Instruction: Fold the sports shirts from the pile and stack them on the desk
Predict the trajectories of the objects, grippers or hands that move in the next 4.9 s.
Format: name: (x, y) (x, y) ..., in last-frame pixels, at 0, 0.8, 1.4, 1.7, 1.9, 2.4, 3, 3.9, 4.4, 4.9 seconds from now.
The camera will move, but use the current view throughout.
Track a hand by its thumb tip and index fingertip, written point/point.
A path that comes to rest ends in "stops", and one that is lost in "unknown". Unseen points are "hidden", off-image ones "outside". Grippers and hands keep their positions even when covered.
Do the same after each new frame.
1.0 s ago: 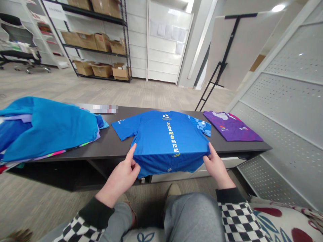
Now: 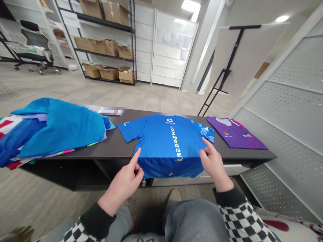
royal blue printed sports T-shirt: (173, 147) (173, 147) (173, 147) (174, 146) (174, 146) (172, 146) (173, 145) (169, 146) (166, 147) (165, 148)
left hand: (140, 169)/(139, 149) (138, 173)/(143, 156) (140, 172)/(144, 155) (139, 174)/(145, 156) (140, 173)/(146, 156) (141, 175)/(148, 158) (142, 178)/(150, 159) (143, 178)/(151, 162) (144, 180)/(152, 167) (144, 180)/(151, 170)
right hand: (200, 150)/(200, 139) (177, 126)/(181, 120) (176, 124)/(182, 119) (176, 124)/(182, 119) (176, 124)/(182, 119) (164, 118)/(173, 114) (164, 116)/(173, 113) (150, 121)/(156, 115) (145, 121)/(151, 116) (141, 122)/(148, 116)

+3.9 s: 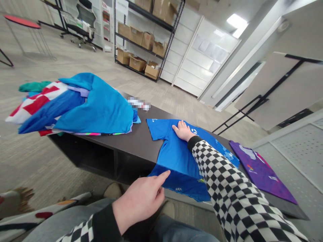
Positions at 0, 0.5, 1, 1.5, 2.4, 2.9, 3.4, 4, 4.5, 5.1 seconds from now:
royal blue printed sports T-shirt: (187, 160) (183, 160) (183, 160) (182, 160) (190, 158) (190, 159) (191, 160) (189, 159) (184, 161) (174, 167)
left hand: (160, 189)/(170, 173) (160, 192)/(169, 179) (160, 193)/(167, 182) (158, 196)/(164, 189) (160, 196)/(164, 195) (162, 197)/(165, 197) unknown
right hand: (173, 125)/(179, 121) (168, 125)/(174, 120) (164, 124)/(171, 120) (162, 123)/(170, 118) (200, 134)/(204, 132) (196, 133)/(202, 130) (194, 133)/(200, 130) (193, 132)/(199, 130) (161, 120)/(158, 115) (152, 119)/(151, 118)

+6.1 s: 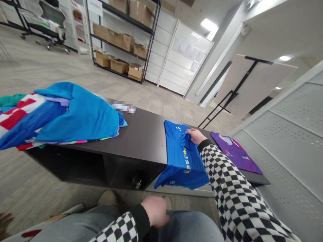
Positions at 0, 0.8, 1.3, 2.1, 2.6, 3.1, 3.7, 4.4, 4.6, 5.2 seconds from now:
royal blue printed sports T-shirt: (185, 155) (184, 155) (184, 155) (184, 154) (182, 154) (179, 154) (177, 154) (179, 154) stops
left hand: (168, 220)/(162, 214) (164, 210)/(161, 212) (161, 217)/(160, 217) (161, 220)/(160, 218) (172, 180)/(174, 186) (163, 121)/(166, 120) (163, 121)/(163, 121) (171, 127)/(167, 120) (169, 126)/(166, 120) (169, 125)/(165, 119)
right hand: (184, 132)/(185, 131) (191, 139)/(193, 145) (190, 148)/(189, 149) (181, 134)/(179, 132) (184, 133)/(184, 135) (184, 133)/(184, 135) (184, 133)/(184, 135) (187, 133)/(187, 137) (188, 132)/(189, 136) (189, 132)/(191, 136)

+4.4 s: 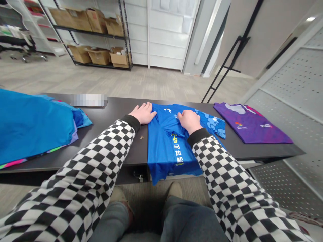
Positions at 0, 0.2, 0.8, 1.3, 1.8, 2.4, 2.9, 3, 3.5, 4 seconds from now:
left hand: (156, 111)/(152, 103) (154, 110)/(151, 103) (153, 108)/(149, 102) (153, 109)/(150, 102) (166, 116)/(165, 107) (170, 120)/(163, 108) (167, 117)/(164, 108) (167, 117)/(163, 108) (162, 111)/(153, 102) (163, 111)/(155, 100)
right hand: (179, 113)/(181, 118) (181, 111)/(183, 117) (182, 110)/(185, 116) (182, 112)/(184, 117) (181, 113)/(184, 117) (186, 107)/(186, 111) (166, 125)/(170, 116) (168, 127)/(175, 116) (169, 127)/(182, 117) unknown

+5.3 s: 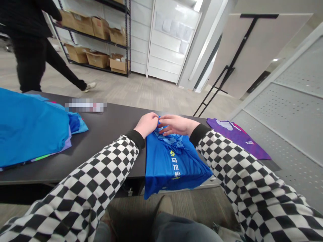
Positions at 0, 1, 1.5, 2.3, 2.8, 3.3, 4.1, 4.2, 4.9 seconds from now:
left hand: (156, 119)/(160, 120) (160, 126)/(157, 129) (161, 128)/(159, 125) (176, 144)/(178, 141) (175, 162)/(174, 147) (208, 179)/(209, 179) (193, 186)/(187, 179) (194, 189)/(186, 181) (185, 202)/(183, 212)
right hand: (158, 122)/(158, 121) (179, 123)/(179, 121) stops

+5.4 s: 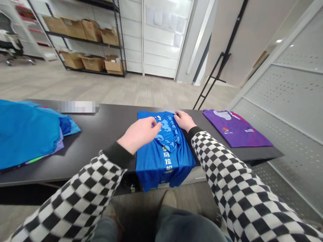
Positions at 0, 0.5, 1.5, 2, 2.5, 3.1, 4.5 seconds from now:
royal blue printed sports T-shirt: (164, 149) (163, 149) (163, 149) (162, 148) (159, 150) (155, 150) (157, 150)
left hand: (162, 128)/(157, 134) (153, 128)/(150, 131) (145, 128)/(146, 126) (167, 144)/(172, 132) (162, 154)/(166, 144) (165, 144)/(166, 134) (175, 171)/(168, 176)

